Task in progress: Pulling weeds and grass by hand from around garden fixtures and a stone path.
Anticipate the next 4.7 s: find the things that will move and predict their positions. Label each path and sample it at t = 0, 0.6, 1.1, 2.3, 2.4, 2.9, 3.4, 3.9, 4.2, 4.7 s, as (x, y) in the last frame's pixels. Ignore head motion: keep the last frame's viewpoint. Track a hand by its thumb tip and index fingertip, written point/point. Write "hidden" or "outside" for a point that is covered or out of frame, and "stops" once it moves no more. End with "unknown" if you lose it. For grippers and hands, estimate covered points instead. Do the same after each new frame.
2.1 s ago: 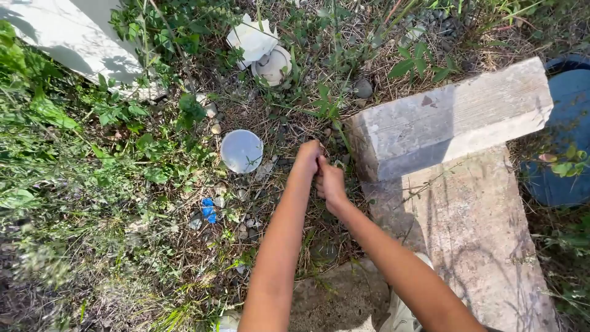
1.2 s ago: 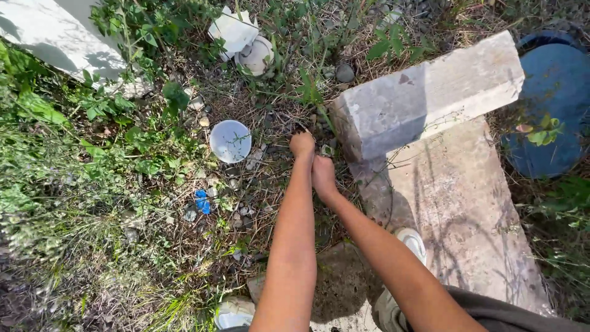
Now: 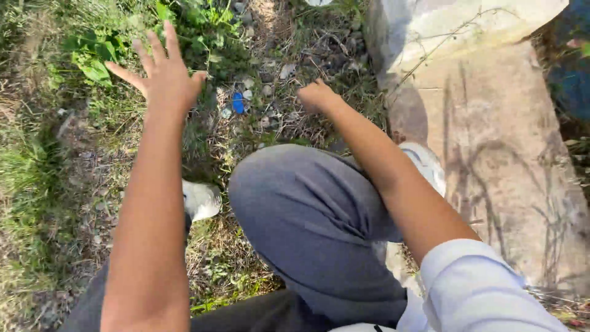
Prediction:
long thin-stemmed leafy weed: (392, 88) (392, 88) (397, 59) (391, 52) (391, 64) (392, 82) (393, 46) outside outside outside
left hand: (206, 73)/(165, 22) (302, 103)/(306, 89) (303, 67)/(297, 56) (338, 60)/(335, 73) (335, 66)/(334, 74) (335, 64)/(336, 83) (332, 64)/(327, 77) outside/(336, 1) outside outside
right hand: (314, 103)/(306, 104) (363, 68)/(337, 59) (353, 73)/(350, 75) (334, 45)/(336, 60) (347, 62)/(348, 81) (359, 99)/(353, 96) (355, 76)/(347, 74) outside outside outside

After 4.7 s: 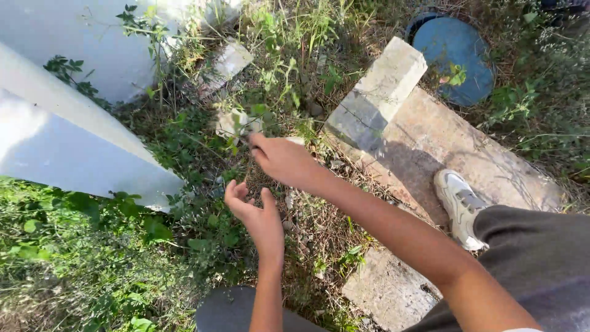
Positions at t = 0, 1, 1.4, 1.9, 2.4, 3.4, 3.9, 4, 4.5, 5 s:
long thin-stemmed leafy weed: (247, 134) (311, 135) (366, 100) (423, 35) outside (377, 88) stops
bunch of tall flowering weeds: hidden hidden hidden hidden hidden (271, 66) (269, 90) (271, 96) (294, 130) (281, 128)
left hand: (264, 193)/(233, 181) (283, 159)/(285, 157) (294, 172)/(297, 170) (326, 160)/(326, 161) (282, 134)/(271, 132) (283, 66)/(287, 71) (274, 101)/(290, 110) (276, 99)/(292, 108) (292, 126)/(303, 137) (284, 126)/(293, 128)
right hand: (256, 152)/(251, 145) (321, 155)/(307, 146) (373, 104)/(375, 103) (448, 54)/(433, 44) (461, 23)/outside (288, 89)/(290, 91) (289, 92)/(293, 102) (294, 97)/(291, 104) (304, 110)/(303, 113) (307, 113)/(310, 113)

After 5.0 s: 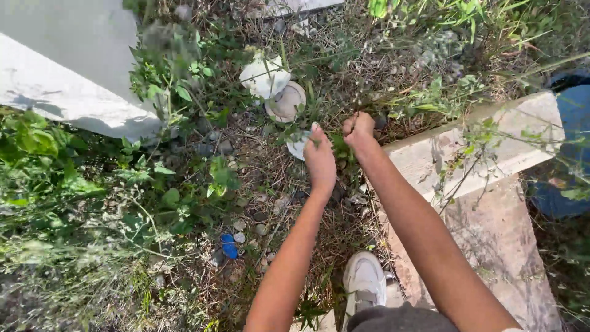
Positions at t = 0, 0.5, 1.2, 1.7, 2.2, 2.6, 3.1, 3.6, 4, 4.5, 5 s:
bunch of tall flowering weeds: (315, 120) (335, 137) (271, 163) (242, 175) (312, 132) (309, 152) (294, 132) (306, 181) (292, 170) (288, 162) (283, 167)
left hand: (317, 131)/(328, 137) (334, 141)/(344, 153) (289, 169)/(296, 185) (271, 192)/(243, 182) (315, 143)/(317, 135) (296, 162)/(307, 162) (303, 148)/(302, 147) (322, 187)/(321, 187) (309, 177)/(307, 181) (295, 168)/(297, 171) (292, 173)/(293, 176)
right hand: (358, 114)/(361, 118) (359, 116)/(361, 121) (310, 95)/(307, 109) (320, 120)/(325, 115) (313, 151)/(318, 156) (327, 162)/(336, 168) (322, 135)/(332, 129) (282, 150)/(279, 146) (292, 137)/(296, 137) (297, 140)/(297, 140) (303, 144)/(302, 138)

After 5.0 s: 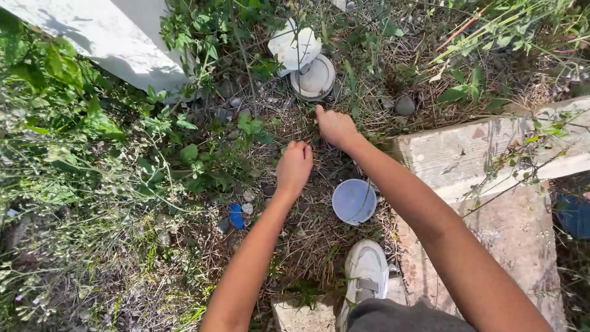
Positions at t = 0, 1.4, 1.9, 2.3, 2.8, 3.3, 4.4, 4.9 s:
bunch of tall flowering weeds: (301, 141) (286, 135) (292, 137) (281, 132) (281, 131) (282, 131) (279, 129) (278, 126)
left hand: (308, 148)/(309, 152) (309, 140)/(293, 140) (302, 144)/(294, 143) (301, 148)/(286, 133) (299, 144)/(284, 131) (299, 143)/(286, 131) (300, 142)/(291, 134) (302, 142)/(291, 135)
right hand: (323, 123)/(322, 117) (320, 129)/(329, 117) (312, 125)/(327, 128) (314, 125)/(327, 128) (316, 126)/(327, 122) (320, 121)/(327, 122) (319, 125)/(328, 118) (342, 91)/(350, 104)

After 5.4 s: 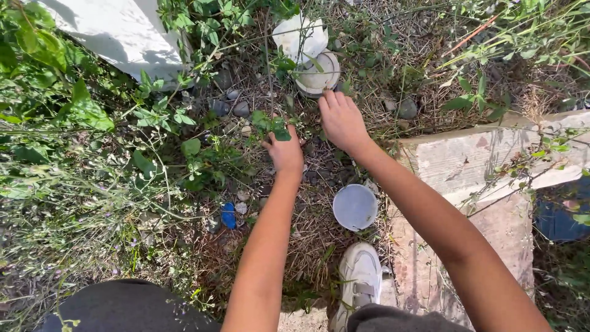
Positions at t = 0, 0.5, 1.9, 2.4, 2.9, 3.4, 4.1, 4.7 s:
left hand: (305, 141)/(291, 130) (303, 142)/(290, 129) (303, 143)/(288, 123) (302, 143)/(288, 122) (301, 141)/(288, 123) (294, 147)/(289, 127) (297, 144)/(289, 122) (301, 141)/(287, 117)
right hand: (325, 114)/(324, 103) (326, 114)/(329, 110) (321, 122)/(330, 125) (324, 127)/(333, 127) (324, 125)/(331, 123) (316, 117)/(324, 124) (322, 126)/(330, 133) (398, 77)/(440, 39)

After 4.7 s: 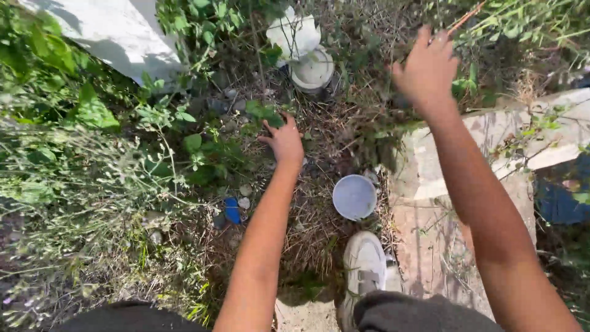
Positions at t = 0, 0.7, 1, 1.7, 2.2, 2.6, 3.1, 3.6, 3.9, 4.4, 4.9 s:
bunch of tall flowering weeds: (272, 115) (260, 113) (214, 128) (144, 255) (177, 279) (197, 326) outside outside outside outside outside
tuft of green grass: hidden hidden hidden hidden (219, 253) (219, 253) (219, 253) (206, 253) (207, 243) (208, 251) (212, 253)
left hand: (300, 135)/(285, 113) (310, 135)/(301, 119) (230, 168)/(229, 160) outside/(157, 297) (190, 318)/(181, 300) outside outside outside outside outside outside
right hand: (390, 65)/(428, 26) (305, 134)/(322, 134) (260, 164)/(239, 147) (209, 280)/(201, 281) (261, 259)/(244, 250) (259, 298)/(253, 301) (216, 326)/outside (198, 311)/(202, 294) (205, 290)/(216, 279) (198, 315)/(214, 305) (203, 319)/(211, 315)

